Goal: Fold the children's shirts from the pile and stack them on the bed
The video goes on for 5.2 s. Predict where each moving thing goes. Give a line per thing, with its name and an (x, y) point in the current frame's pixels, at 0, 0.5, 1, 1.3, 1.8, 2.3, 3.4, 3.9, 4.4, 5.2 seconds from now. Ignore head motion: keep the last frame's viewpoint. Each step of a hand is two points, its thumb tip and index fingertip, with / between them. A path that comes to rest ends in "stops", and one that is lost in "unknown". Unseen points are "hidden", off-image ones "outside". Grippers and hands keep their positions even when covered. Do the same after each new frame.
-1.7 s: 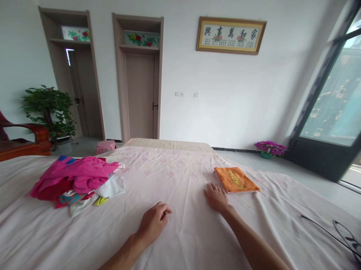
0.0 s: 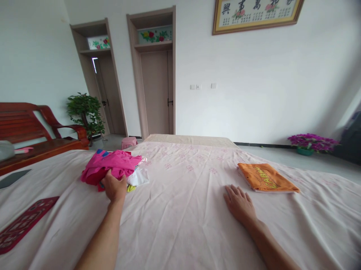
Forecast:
bright pink T-shirt: (112, 164) (123, 165) (153, 185) (159, 185) (164, 185) (196, 210) (194, 206) (193, 211) (194, 214) (197, 214)
left hand: (124, 174)/(111, 171) (157, 176)/(157, 179) (168, 186)/(175, 183) (148, 186)/(155, 179) (152, 179)/(154, 178) (173, 198)/(173, 205) unknown
right hand: (227, 195)/(227, 188) (227, 195)/(227, 188) (227, 195)/(226, 188) (217, 196)/(212, 190) (208, 195)/(204, 194) (227, 191)/(219, 198) (220, 168)/(218, 167) (224, 182)/(225, 180) (240, 188)/(235, 183) (243, 196)/(241, 191)

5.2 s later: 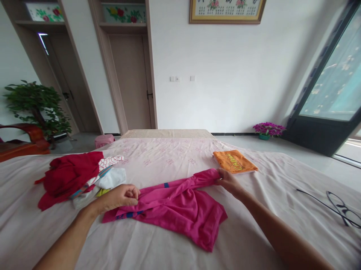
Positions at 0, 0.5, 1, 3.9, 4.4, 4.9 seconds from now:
bright pink T-shirt: (174, 205) (174, 204) (170, 195) (171, 191) stops
left hand: (137, 200)/(136, 198) (126, 199)/(125, 199) (121, 181)/(121, 183) (143, 193)/(143, 193) (149, 174)/(146, 167) (150, 174)/(146, 167)
right hand: (215, 181)/(214, 176) (221, 176)/(223, 176) (222, 164)/(222, 164) (207, 181)/(200, 178) (197, 153)/(198, 154) (202, 152)/(203, 152)

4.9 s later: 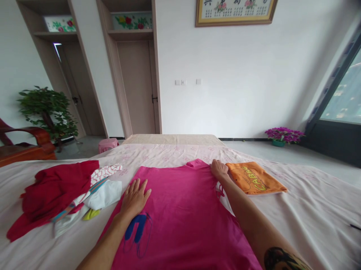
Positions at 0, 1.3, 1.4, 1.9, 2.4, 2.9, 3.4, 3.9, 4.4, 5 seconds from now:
left hand: (149, 191)/(145, 181) (170, 180)/(167, 171) (161, 177)/(159, 169) (153, 185)/(148, 177) (146, 218)/(143, 199) (151, 229)/(150, 207) (134, 238)/(142, 231) outside outside/(161, 246) (145, 253)/(148, 227)
right hand: (212, 163)/(213, 163) (185, 182)/(187, 172) (187, 180)/(189, 171) (181, 185)/(186, 175) (198, 214)/(198, 195) (200, 242)/(195, 215) (221, 261)/(217, 252) outside outside outside

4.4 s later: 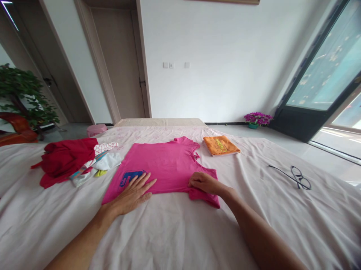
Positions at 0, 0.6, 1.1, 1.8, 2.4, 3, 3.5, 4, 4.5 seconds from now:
bright pink T-shirt: (162, 167) (162, 167) (159, 168) (159, 167) (160, 161) (162, 157) (161, 156) (161, 162) (163, 162)
left hand: (149, 195)/(155, 181) (145, 186)/(146, 175) (195, 189)/(199, 184) (191, 175)/(191, 179) (116, 182)/(119, 181) (129, 155)/(127, 159) (129, 172)/(133, 166) (125, 180)/(129, 179) (146, 171)/(146, 161)
right hand: (191, 185)/(191, 189) (211, 202)/(207, 195) (203, 181)/(205, 187) (197, 185)/(192, 172) (197, 153)/(201, 161) (189, 143)/(192, 147) (196, 166)/(193, 163) (203, 169)/(200, 172) (186, 169)/(184, 159)

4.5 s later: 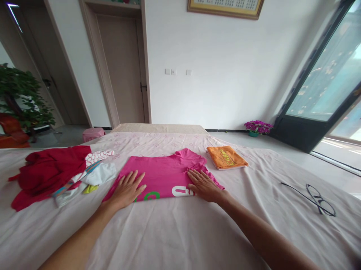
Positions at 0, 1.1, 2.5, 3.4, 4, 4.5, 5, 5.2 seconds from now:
left hand: (144, 187)/(144, 174) (182, 172)/(181, 168) (131, 172)/(130, 165) (141, 187)/(139, 174) (104, 189)/(102, 195) (111, 193)/(106, 199) (105, 193)/(102, 198) (114, 191)/(108, 193)
right hand: (190, 186)/(187, 173) (203, 166)/(205, 168) (190, 175)/(189, 166) (187, 180)/(186, 170) (195, 170)/(193, 167) (201, 169)/(205, 172) stops

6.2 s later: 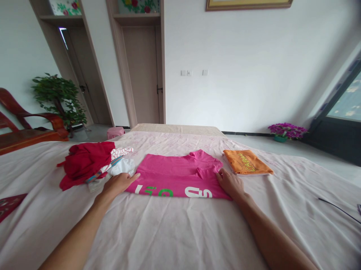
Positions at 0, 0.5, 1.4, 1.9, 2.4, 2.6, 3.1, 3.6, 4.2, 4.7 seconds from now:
bright pink T-shirt: (173, 175) (173, 175) (176, 176) (178, 177) (176, 177) (177, 176) (176, 181) stops
right hand: (217, 173)/(220, 176) (218, 172)/(221, 176) (209, 170)/(208, 172) (209, 156)/(206, 153) (208, 157)/(206, 157) (212, 154)/(210, 154) (224, 176)/(219, 174) (226, 189)/(219, 190) (234, 188)/(224, 187) (217, 185)/(209, 188)

